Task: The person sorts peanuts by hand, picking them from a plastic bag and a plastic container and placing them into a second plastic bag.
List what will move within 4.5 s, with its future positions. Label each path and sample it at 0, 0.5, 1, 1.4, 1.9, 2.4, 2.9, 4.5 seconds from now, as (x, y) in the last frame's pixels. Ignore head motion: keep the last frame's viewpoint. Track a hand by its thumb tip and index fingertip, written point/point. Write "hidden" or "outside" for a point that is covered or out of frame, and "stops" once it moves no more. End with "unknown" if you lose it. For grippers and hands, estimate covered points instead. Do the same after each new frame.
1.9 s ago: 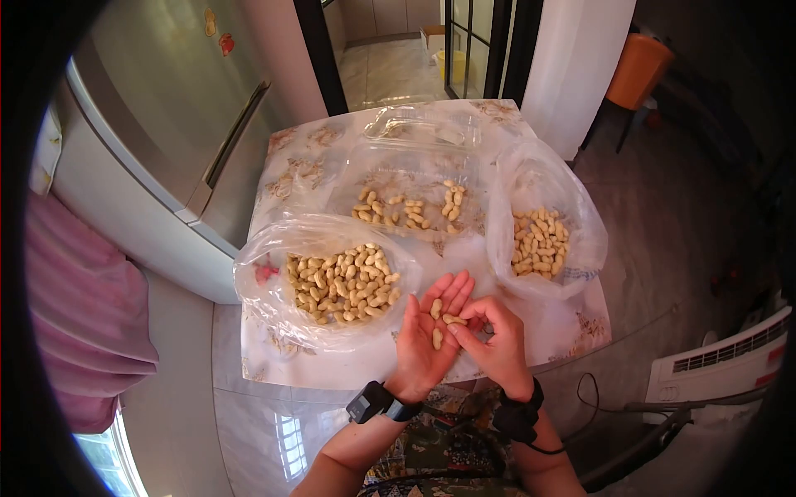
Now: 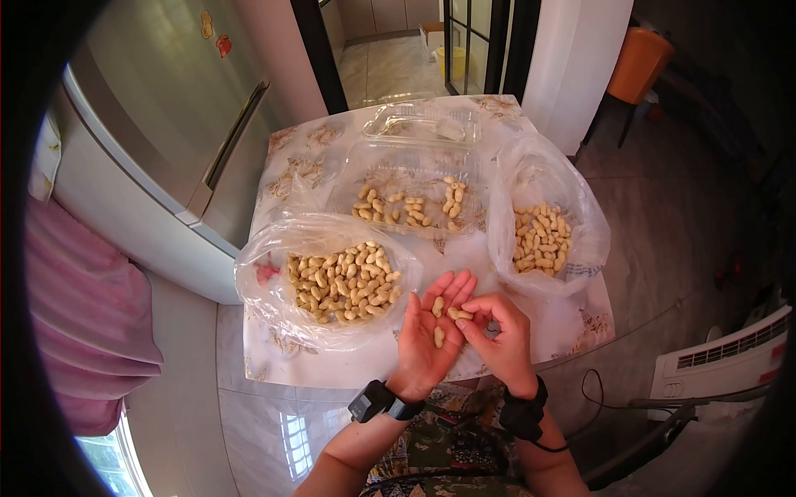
peanut in shell: (459, 314) (460, 314) (460, 314) (461, 316) (458, 308) (459, 309) (387, 282) hidden
right hand: (462, 319)/(469, 306) (462, 320)/(469, 307) (462, 320)/(469, 307) (468, 321)/(469, 307) (468, 315)/(471, 304) (470, 313)/(473, 303) (409, 290)/(411, 277) (450, 341)/(452, 326)

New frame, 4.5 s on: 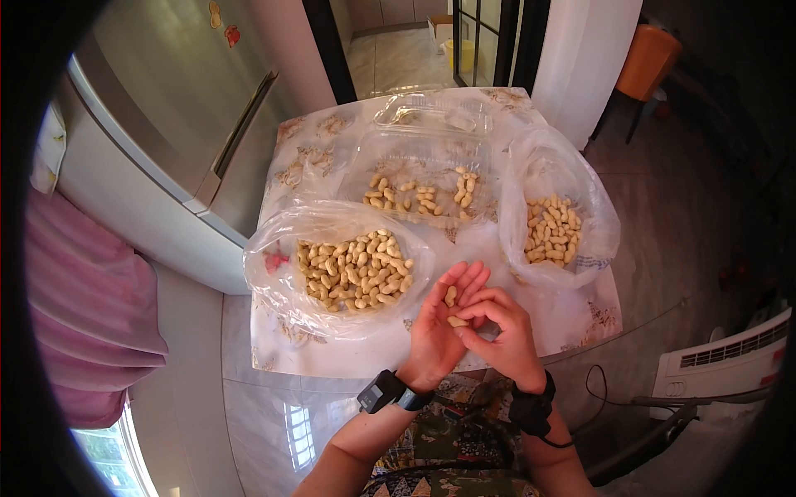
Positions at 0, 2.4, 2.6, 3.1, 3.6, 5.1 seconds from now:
peanut in shell: (458, 322) hidden (468, 314) (468, 315) (551, 273) hidden

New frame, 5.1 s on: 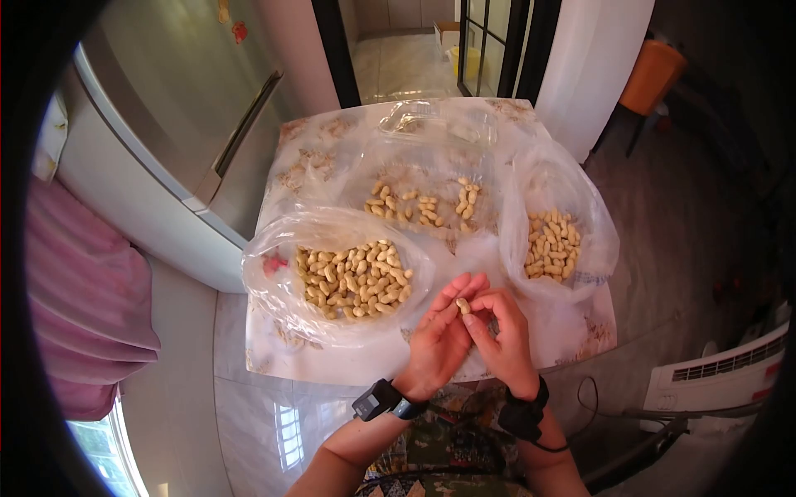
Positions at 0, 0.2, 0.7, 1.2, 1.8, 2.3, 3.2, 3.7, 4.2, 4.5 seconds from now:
handful of peanuts: (427, 210) (427, 210) (427, 210) (427, 210) (393, 207) (409, 235) (449, 306) (439, 321) (445, 319) (447, 322)
right hand: (469, 314)/(476, 307) (471, 314)/(479, 307) (573, 272)/(582, 263) (470, 218)/(447, 177) (392, 213)/(380, 202) (381, 219)/(397, 223) (440, 267)/(442, 285) (444, 305)/(439, 305) (500, 314)/(502, 306) (484, 335)/(487, 324)

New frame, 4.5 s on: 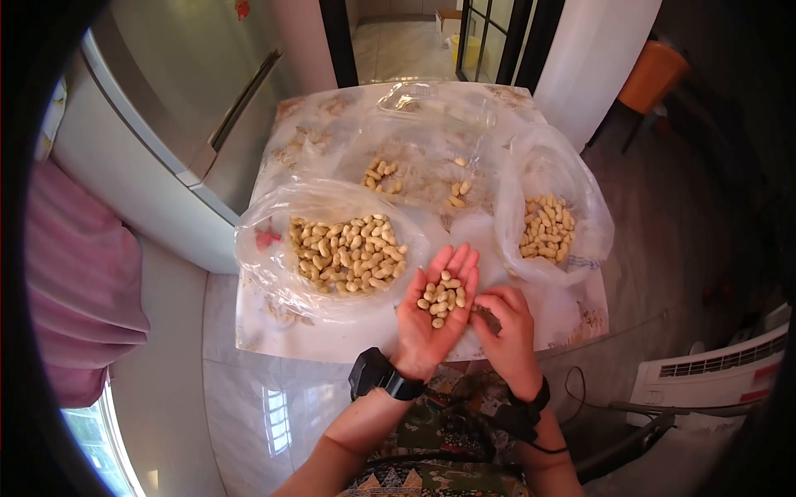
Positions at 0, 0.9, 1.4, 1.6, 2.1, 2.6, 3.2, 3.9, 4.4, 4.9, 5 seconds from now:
peanut in shell: hidden hidden hidden hidden hidden (468, 297) (479, 292) (487, 288) (484, 288) (454, 278) (447, 276)
right hand: (478, 313)/(482, 302) (506, 306)/(503, 296) (504, 310)/(501, 301) (511, 309)/(510, 301) (497, 294)/(504, 277) (469, 307)/(473, 293) (481, 300)/(484, 285) (493, 292)/(488, 283) (489, 295)/(485, 284) unknown

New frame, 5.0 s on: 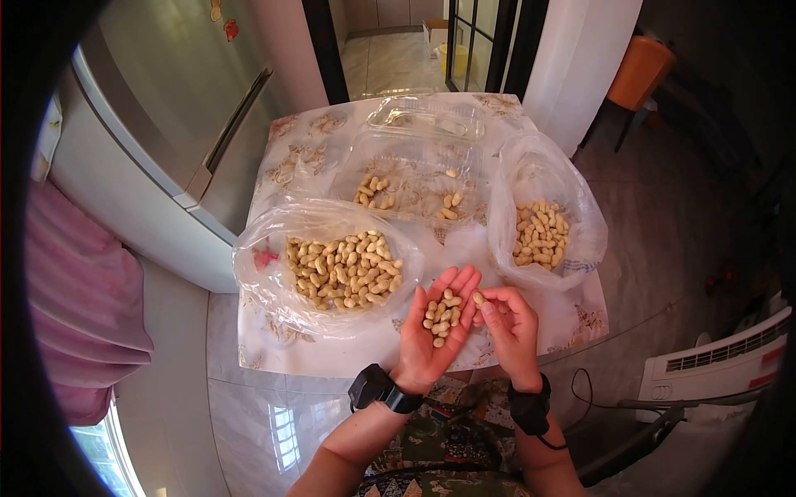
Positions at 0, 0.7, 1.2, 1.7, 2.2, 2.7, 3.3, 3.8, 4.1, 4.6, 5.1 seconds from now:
handful of peanuts: (442, 316) (434, 330) (443, 316) (442, 317) (443, 320) (442, 329) (453, 337) (453, 339) (452, 339) (439, 333) (438, 331)
peanut in shell: (441, 288) (388, 275) hidden hidden hidden hidden hidden hidden hidden hidden hidden
peanut in shell: hidden hidden hidden hidden (459, 302) (484, 296) (474, 301) (472, 304) (472, 306) (471, 302) hidden
left hand: (418, 286)/(455, 267) (412, 291)/(443, 276) (416, 286)/(454, 267) (420, 286)/(457, 262) (426, 285)/(463, 268) (435, 291)/(453, 293) (462, 302)/(472, 300) (461, 304)/(465, 317) (459, 305)/(463, 318) (436, 293)/(456, 304) (426, 295)/(446, 300)

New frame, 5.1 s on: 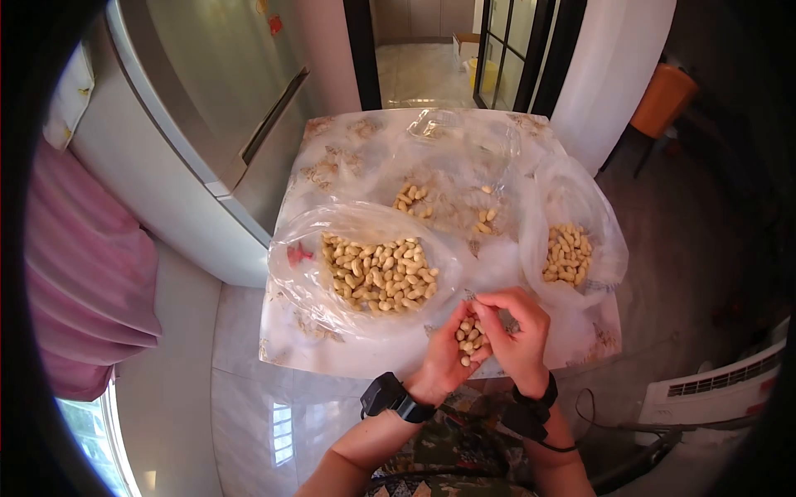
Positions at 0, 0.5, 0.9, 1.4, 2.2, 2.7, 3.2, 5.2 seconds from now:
peanut in shell: hidden (471, 341) (520, 317) (501, 309) (499, 310) (498, 312) (496, 314) hidden
left hand: (461, 303)/(480, 309) (456, 300)/(478, 305) (462, 298)/(477, 303) (495, 313)/(497, 301) (487, 312)/(492, 310) (488, 312)/(492, 310) (475, 303)/(491, 308) (451, 298)/(467, 323)
right hand: (480, 309)/(482, 298) (475, 348)/(480, 333) (513, 320)/(519, 314) (504, 318)/(508, 306) (505, 317)/(504, 306) (502, 321)/(505, 306) (500, 322)/(504, 308) (360, 365)/(346, 348)

